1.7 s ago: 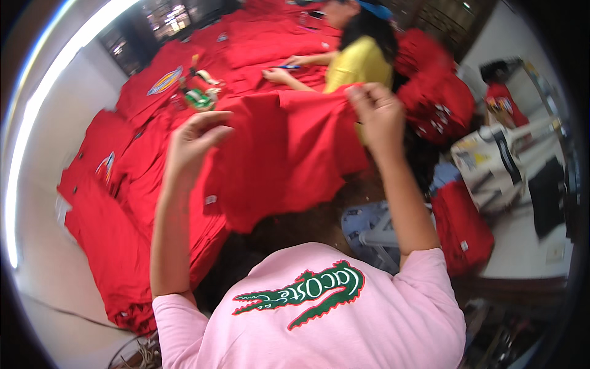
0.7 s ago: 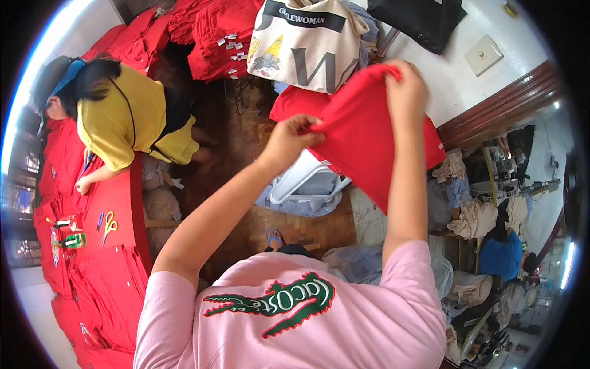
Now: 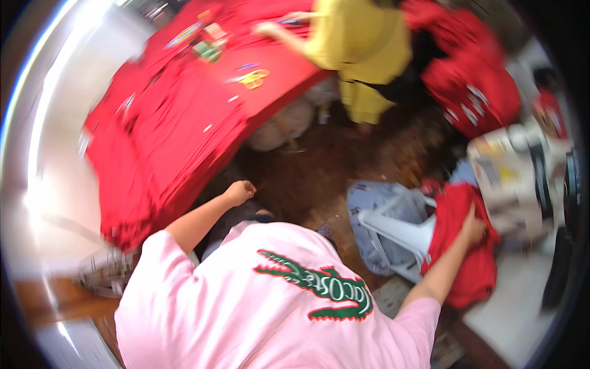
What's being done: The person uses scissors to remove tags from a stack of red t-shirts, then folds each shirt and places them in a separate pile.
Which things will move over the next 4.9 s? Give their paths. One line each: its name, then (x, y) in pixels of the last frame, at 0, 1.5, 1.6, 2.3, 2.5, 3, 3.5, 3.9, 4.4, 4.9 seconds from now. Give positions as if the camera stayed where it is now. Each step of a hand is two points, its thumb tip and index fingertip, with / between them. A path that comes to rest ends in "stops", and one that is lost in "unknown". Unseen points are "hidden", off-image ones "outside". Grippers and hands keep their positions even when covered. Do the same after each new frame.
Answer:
red t-shirt: (180, 129) (184, 135) (182, 134) (124, 120) (129, 122) (158, 157) (131, 146) (123, 115) (177, 142) (176, 156)
left hand: (252, 195)/(254, 192) (142, 156)/(141, 157) (141, 155)/(141, 156) (85, 165)/(91, 155) (75, 152)/(78, 146) (104, 158)/(110, 158) (76, 176)/(81, 169) (94, 173)/(97, 166) (176, 197)/(179, 195) (184, 190)/(189, 185)
right hand: (476, 204)/(482, 223) (222, 71)/(227, 71) (220, 68)/(225, 69) (183, 24)/(179, 26) (175, 24)/(178, 32) (216, 123)/(222, 123) (175, 29)/(172, 34) (219, 6)/(210, 11) (197, 91)/(195, 88) (177, 183)/(167, 175)

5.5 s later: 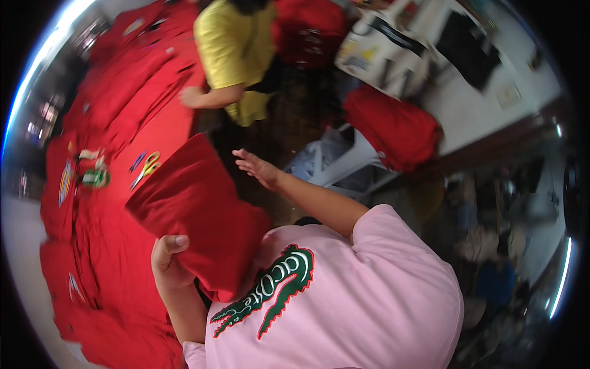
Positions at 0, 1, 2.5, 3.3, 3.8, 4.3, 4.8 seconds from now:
red t-shirt: (198, 217) (398, 124) (389, 123) hidden hidden hidden hidden
red t-shirt: (120, 272) (120, 272) (120, 272) (134, 252) (133, 253) (118, 252) (123, 256)
left hand: (178, 241)/(186, 218) (294, 188)/(293, 188) (227, 271)/(226, 269) (172, 304)/(163, 301) (164, 311)/(161, 311) (124, 328)/(125, 325) (124, 335)/(123, 332)
right hand: (242, 156)/(231, 159) (412, 134)/(424, 129) (366, 100)/(368, 93) (152, 190)/(150, 192) (137, 190)/(139, 190) (115, 152)/(114, 151) (120, 156)/(119, 154)

